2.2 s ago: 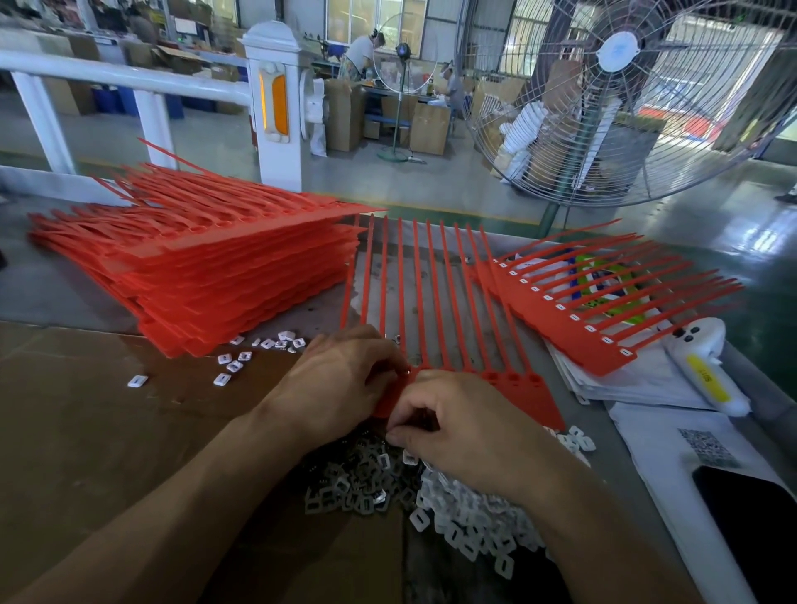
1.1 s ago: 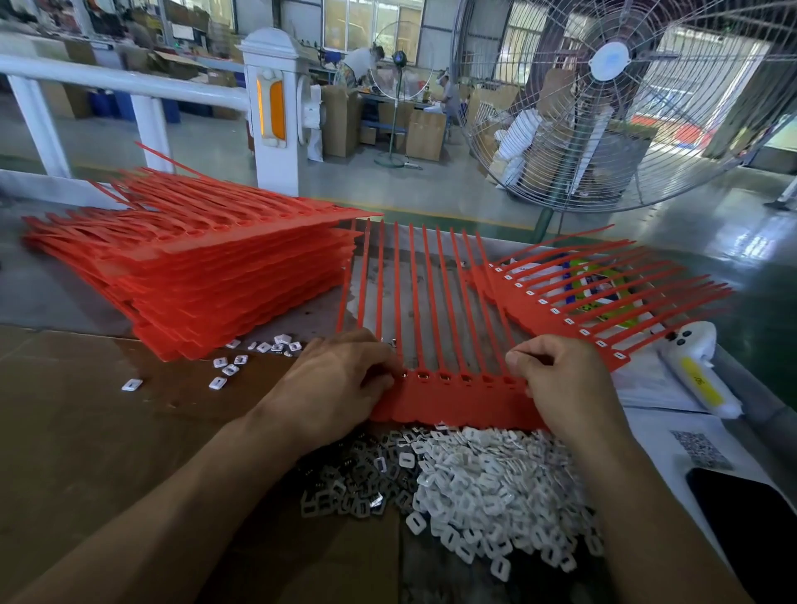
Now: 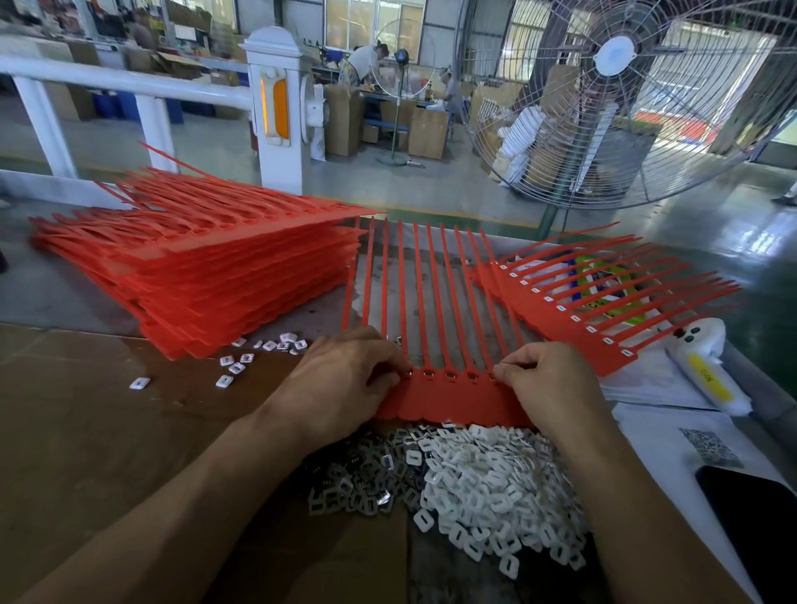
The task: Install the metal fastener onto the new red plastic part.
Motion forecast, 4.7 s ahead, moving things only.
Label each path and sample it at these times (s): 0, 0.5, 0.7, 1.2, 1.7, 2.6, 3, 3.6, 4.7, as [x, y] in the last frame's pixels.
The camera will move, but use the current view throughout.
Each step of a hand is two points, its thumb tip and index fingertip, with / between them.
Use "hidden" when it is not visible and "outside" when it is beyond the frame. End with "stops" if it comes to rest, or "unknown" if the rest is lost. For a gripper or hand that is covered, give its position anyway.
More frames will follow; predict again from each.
red plastic seal strip: [448, 391] [448, 391] [436, 392] [414, 388] [413, 388] [411, 391] [403, 394] [450, 393] [450, 394]
right hand: [493, 363]/[496, 371] [495, 356]/[492, 364] [448, 378]/[448, 383] [409, 430]/[401, 426] [408, 435]/[404, 431] [411, 437]/[415, 435] [410, 419]/[411, 419] [514, 355]/[508, 358] [523, 360]/[515, 361]

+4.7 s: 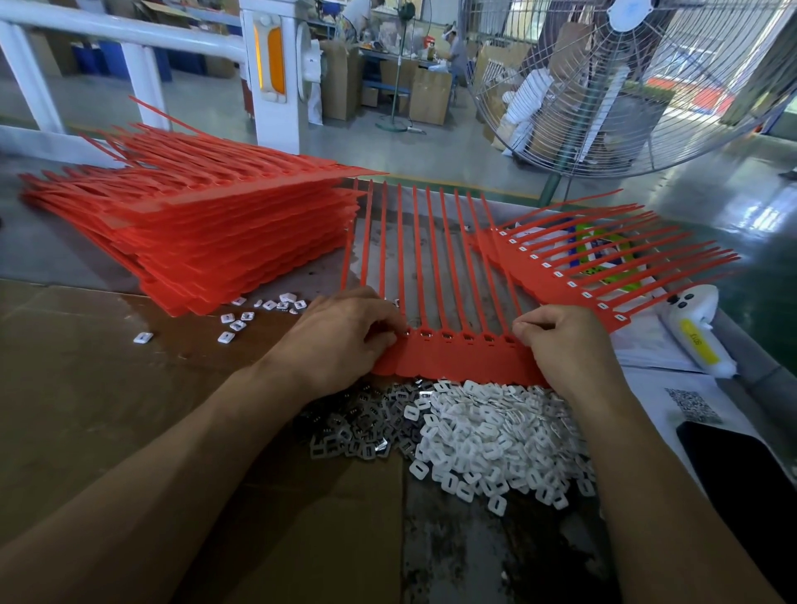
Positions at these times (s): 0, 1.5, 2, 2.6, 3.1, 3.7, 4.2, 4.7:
red plastic seal strip: [446, 352] [430, 329] [429, 327] [427, 325] [425, 317] [429, 353] [445, 352] [446, 354]
small metal fastener: hidden hidden hidden hidden hidden [442, 328] [529, 324] [526, 333]
right hand: [518, 322]/[510, 323] [396, 398]/[393, 393] [401, 387]/[400, 385] [402, 386]/[400, 382] [404, 372]/[400, 372] [447, 324]/[438, 317] [535, 323]/[526, 316] [531, 330]/[523, 324]

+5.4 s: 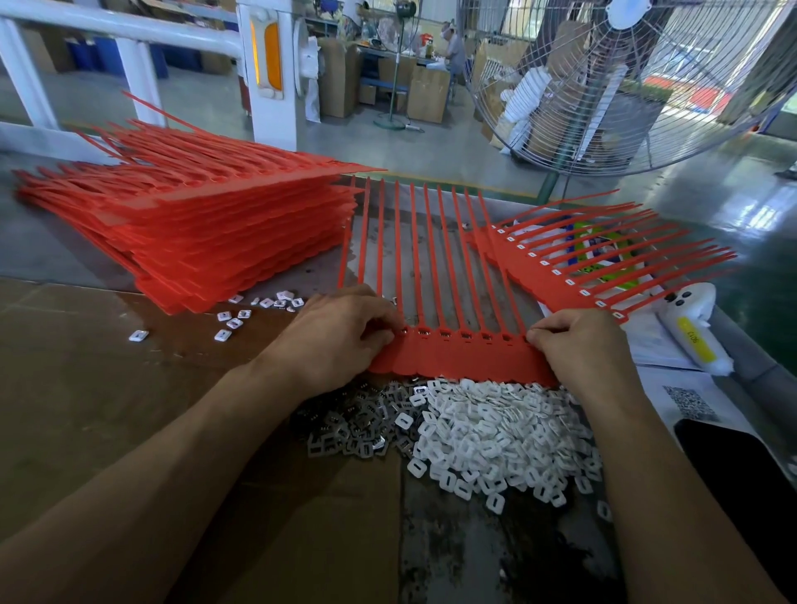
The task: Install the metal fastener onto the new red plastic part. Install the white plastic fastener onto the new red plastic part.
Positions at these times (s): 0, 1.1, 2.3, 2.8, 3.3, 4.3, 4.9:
red plastic seal strip: [445, 351] [441, 349] [428, 352] stops
white plastic fastener: hidden hidden [433, 330] [429, 329] [426, 324] [427, 313] [339, 320]
left hand: [391, 330]/[407, 319] [391, 329]/[405, 320] [432, 344]/[433, 329] [427, 341]/[428, 323] [424, 336]/[427, 320] [429, 324]/[437, 307] [338, 319]/[346, 314]
right hand: [532, 327]/[526, 329] [462, 403]/[461, 380] [434, 330]/[431, 317] [440, 325]/[434, 306] [430, 319]/[426, 326] [436, 315]/[427, 325] [441, 317]/[434, 323]

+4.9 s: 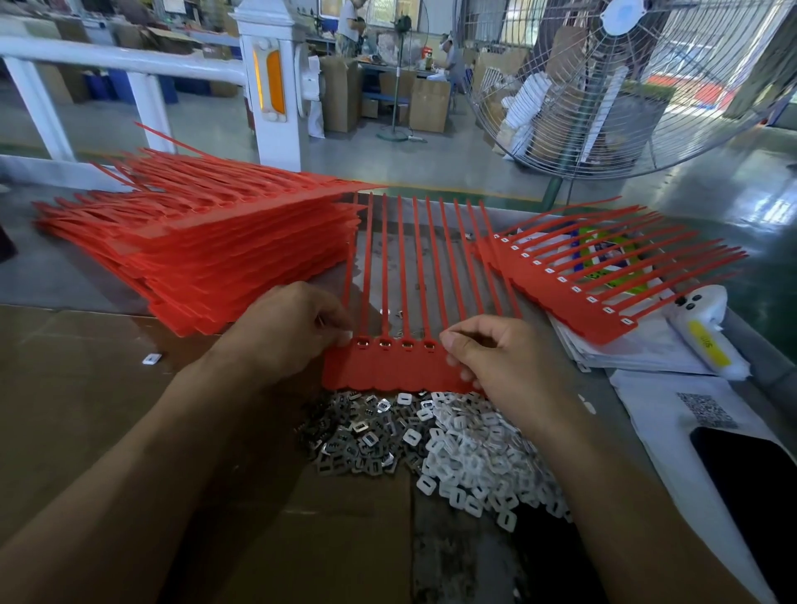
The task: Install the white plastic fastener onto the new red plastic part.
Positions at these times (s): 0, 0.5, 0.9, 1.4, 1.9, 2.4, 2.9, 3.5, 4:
white plastic fastener: hidden hidden hidden hidden [445, 334] [439, 329] [428, 331] [391, 337] [365, 341]
left hand: [345, 337]/[353, 332] [340, 342]/[352, 329] [342, 320]/[335, 330] [345, 334]/[332, 336] [345, 324]/[334, 333] [406, 331]/[411, 321] [421, 343]/[427, 330] [353, 325]/[355, 321] [365, 343]/[374, 335]
right hand: [446, 332]/[440, 338] [439, 338]/[435, 347] [436, 343]/[432, 350] [434, 344]/[429, 350] [449, 321]/[437, 327] [440, 335]/[430, 313] [432, 339]/[424, 311] [453, 323]/[441, 316] [441, 332]/[430, 328]

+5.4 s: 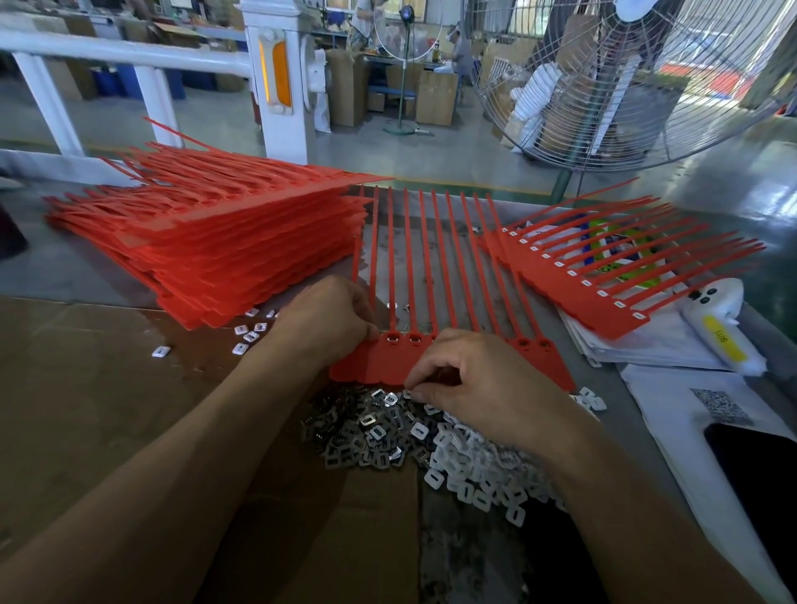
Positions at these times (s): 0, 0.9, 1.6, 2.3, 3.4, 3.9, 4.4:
red plastic seal strip: [411, 354] [413, 354] [412, 351] [436, 362] stops
white plastic fastener: [408, 395] [409, 398] [411, 385] [431, 326] [392, 339] hidden hidden
left hand: [376, 332]/[372, 327] [381, 319]/[383, 325] [400, 319]/[403, 319] [437, 342]/[438, 327] [387, 337]/[405, 328] [361, 341]/[409, 327] [368, 333]/[405, 326]
right hand: [406, 395]/[403, 388] [408, 401]/[403, 393] [412, 378]/[408, 381] [436, 322]/[435, 293] [461, 313]/[450, 319] [455, 327]/[449, 330] [460, 413]/[460, 396]

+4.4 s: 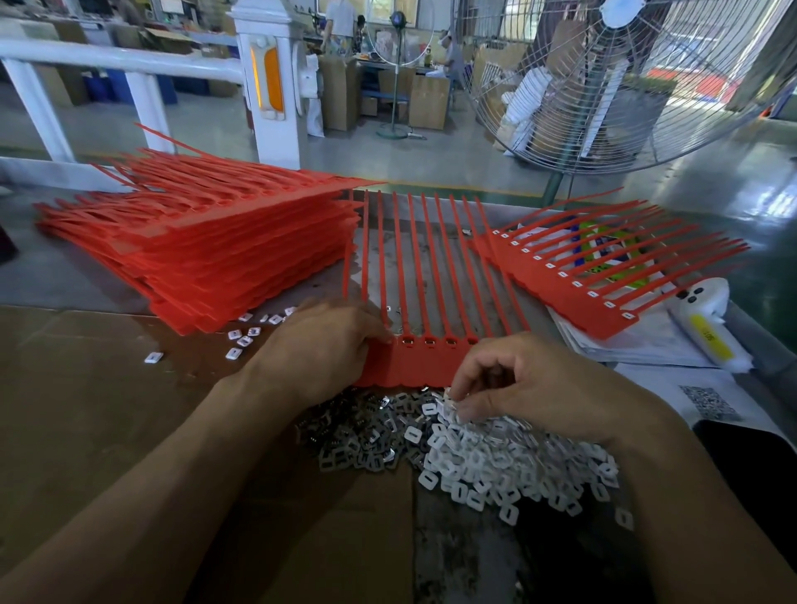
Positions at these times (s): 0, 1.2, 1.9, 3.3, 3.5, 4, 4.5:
white plastic fastener: [450, 399] [433, 327] [410, 339] hidden hidden hidden hidden
white plastic fastener: hidden hidden hidden hidden hidden [450, 394] [458, 346]
left hand: [361, 336]/[397, 329] [441, 343]/[435, 327] [413, 334]/[411, 328] [377, 339]/[414, 335] [378, 339]/[414, 336] [376, 336]/[413, 333] [396, 337]/[421, 333]
right hand: [451, 414]/[451, 397] [437, 324]/[432, 334] [461, 310]/[451, 321] [454, 393]/[447, 385] [448, 409]/[441, 399] [446, 391]/[451, 386] [457, 334]/[447, 329]

